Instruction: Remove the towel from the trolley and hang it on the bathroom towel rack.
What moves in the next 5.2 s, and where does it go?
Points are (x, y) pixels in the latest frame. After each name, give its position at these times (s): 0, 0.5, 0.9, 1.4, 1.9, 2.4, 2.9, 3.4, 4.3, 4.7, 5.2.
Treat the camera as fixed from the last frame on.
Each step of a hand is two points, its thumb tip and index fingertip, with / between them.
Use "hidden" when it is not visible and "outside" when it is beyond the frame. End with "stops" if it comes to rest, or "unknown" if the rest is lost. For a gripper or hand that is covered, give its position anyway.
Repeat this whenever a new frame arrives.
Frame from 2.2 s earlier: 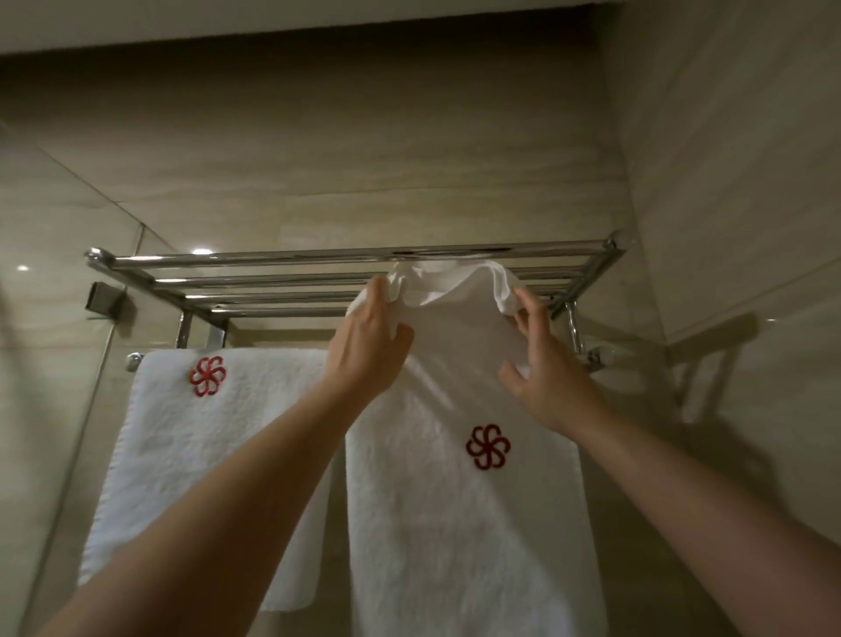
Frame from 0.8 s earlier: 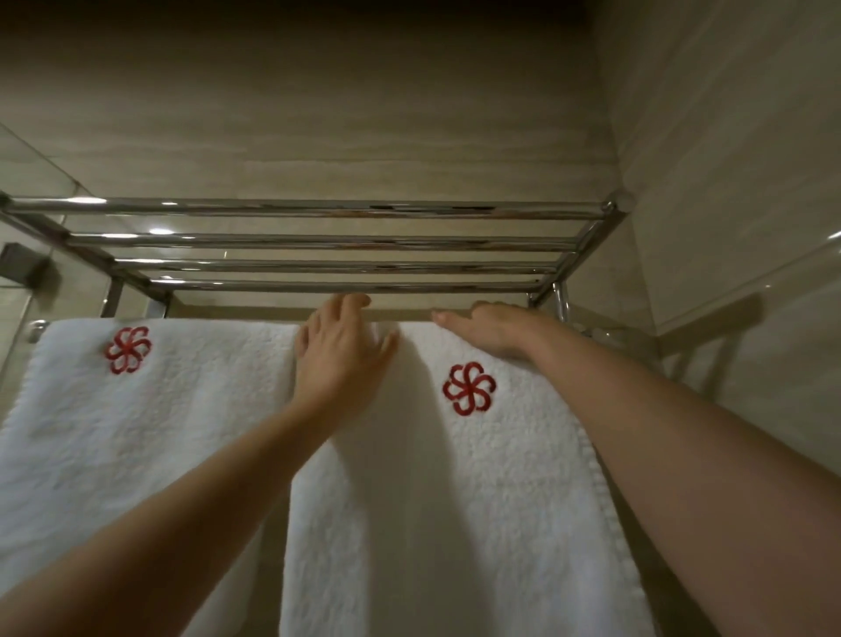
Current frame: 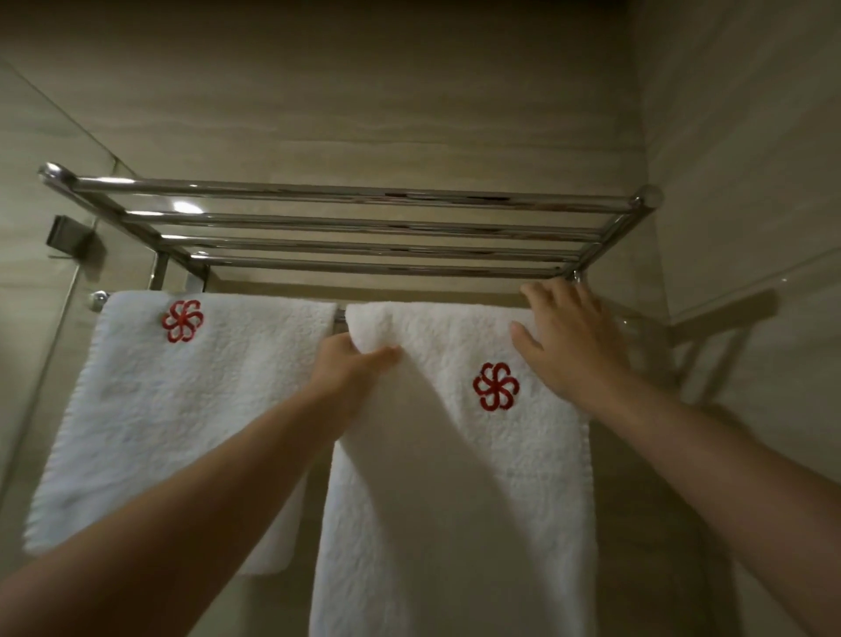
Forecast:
white towel with red flower emblem: (460, 479) (471, 461) (439, 417) (451, 444) (452, 433) (424, 442) (424, 442) (424, 442) hidden hidden hidden
left hand: (401, 340)/(388, 344) (370, 315)/(337, 272) (370, 253)/(365, 250) (429, 294)/(420, 298) (436, 297)/(412, 319) (498, 368)/(483, 329) unknown
right hand: (513, 319)/(524, 285) (558, 325)/(551, 290) (538, 286)/(533, 271) (526, 291)/(535, 331) (502, 287)/(525, 333) (536, 322)/(540, 312) outside unknown

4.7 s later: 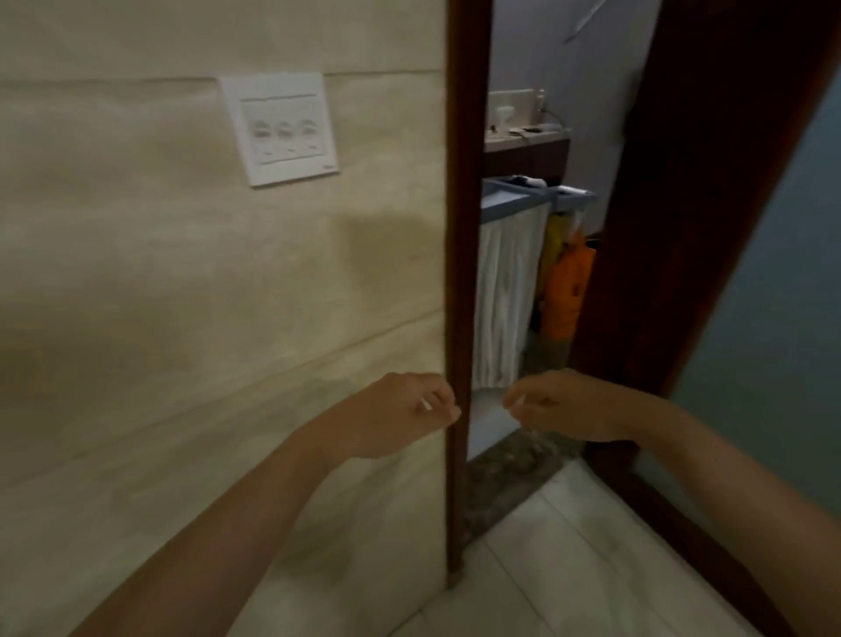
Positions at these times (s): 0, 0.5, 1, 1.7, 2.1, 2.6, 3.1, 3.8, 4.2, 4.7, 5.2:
left hand: (459, 406)/(460, 409) (571, 330)/(571, 337) (615, 286)/(611, 294) (542, 235)/(538, 240) (472, 200)/(471, 204) (405, 185)/(405, 185) (349, 201)/(336, 201) (290, 207)/(282, 213) (287, 211)/(277, 216) (288, 211)/(277, 215) (301, 208)/(286, 212)
right hand: (510, 407)/(499, 411) (604, 336)/(601, 347) (634, 285)/(628, 293) (565, 236)/(557, 241) (497, 204)/(492, 210) (432, 186)/(428, 189) (374, 189)/(370, 194) (303, 203)/(294, 203) (292, 205)/(295, 208) (308, 204)/(303, 203) (322, 197)/(321, 201)

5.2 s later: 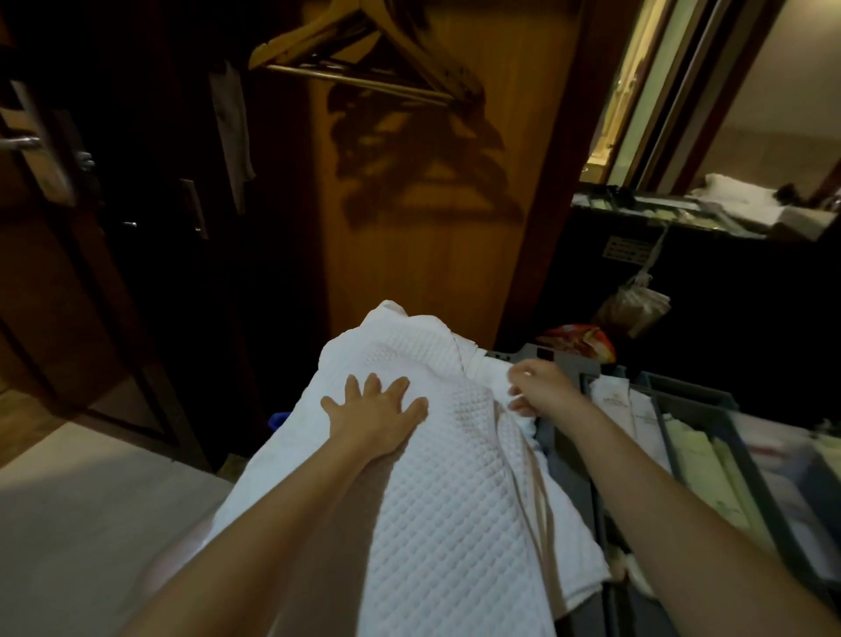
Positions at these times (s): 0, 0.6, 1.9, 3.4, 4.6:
white waffle-textured towel: (440, 479) (416, 474) (413, 504) (454, 516) (492, 536)
left hand: (422, 396)/(403, 373) (368, 393)/(328, 388) (330, 430)/(308, 429) (421, 559)/(429, 611) outside/(503, 613)
right hand: (511, 376)/(507, 380) (522, 404)/(494, 395) (474, 448)/(473, 403) (459, 383)/(456, 367) (506, 389)/(482, 377)

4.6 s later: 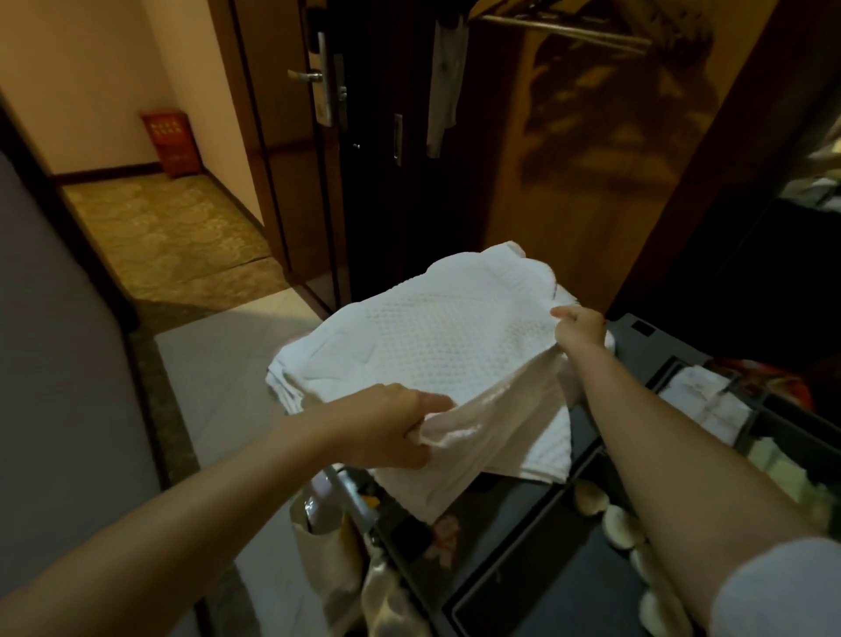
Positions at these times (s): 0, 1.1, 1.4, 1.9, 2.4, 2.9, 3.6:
white waffle-textured towel: (480, 401) (445, 374) (452, 368) (466, 336) (525, 193) (507, 144) (550, 166)
left hand: (433, 446)/(449, 426) (422, 291)/(399, 300) (448, 269)/(446, 292) (476, 222)/(467, 235) (529, 103)/(512, 124) (549, 106)/(542, 137) (474, 151)/(520, 197)
right hand: (569, 328)/(553, 313) (503, 319)/(514, 310) (508, 317)/(515, 311) (529, 283)/(537, 279) (590, 134)/(542, 159) (588, 167)/(517, 198) (587, 122)/(577, 119)

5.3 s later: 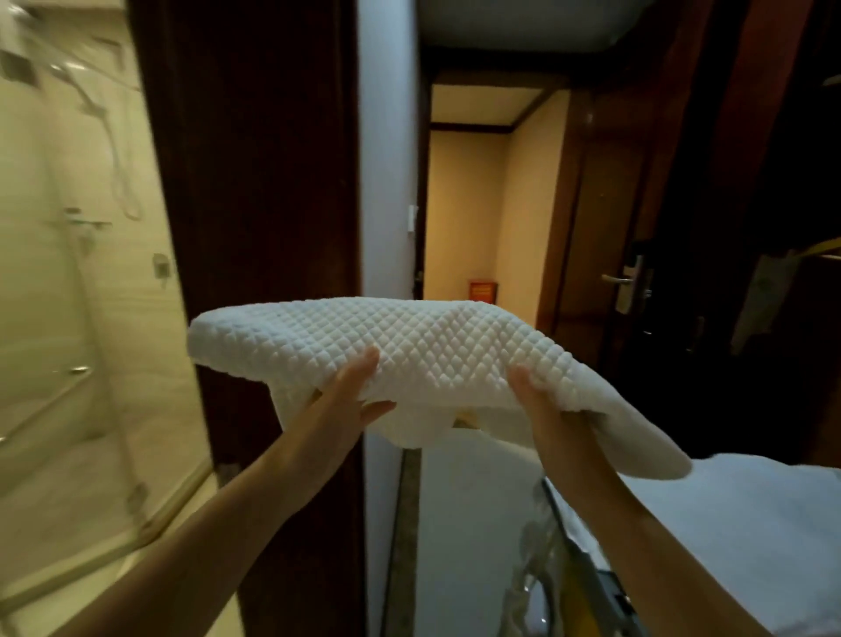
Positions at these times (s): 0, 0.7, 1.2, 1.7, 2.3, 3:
white waffle-textured towel: (434, 361) (96, 384) outside outside (105, 274) (195, 235)
left hand: (399, 365)/(369, 305) outside/(22, 341) outside outside (70, 262)/(82, 260) (173, 228)/(182, 231)
right hand: (495, 370)/(496, 361) (165, 368)/(173, 361) (174, 345)/(183, 319) outside (117, 264)/(135, 269) (205, 231)/(205, 232)

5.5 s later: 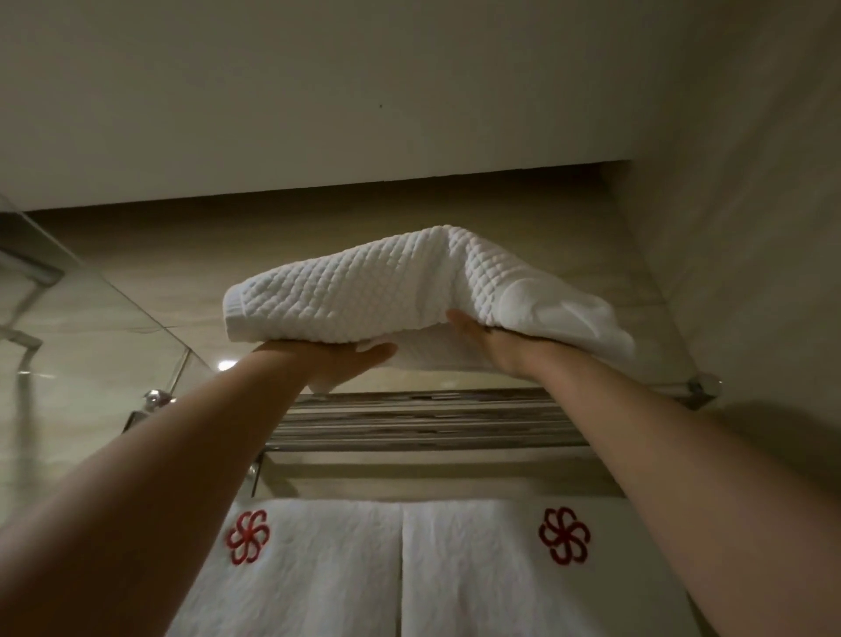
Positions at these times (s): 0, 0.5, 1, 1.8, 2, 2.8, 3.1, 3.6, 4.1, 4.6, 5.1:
white waffle-textured towel: (427, 296) (428, 338) (410, 375) (419, 389) (414, 391) (422, 387) stops
right hand: (451, 318)/(463, 317) (442, 364)/(460, 344) (435, 364)/(453, 361) (504, 423)/(495, 409) (463, 474)/(461, 469) (414, 437)/(435, 409) (420, 432)/(440, 408) (455, 457)/(477, 425) (469, 441)/(489, 415) (430, 464)/(427, 446) (319, 470)/(332, 445)

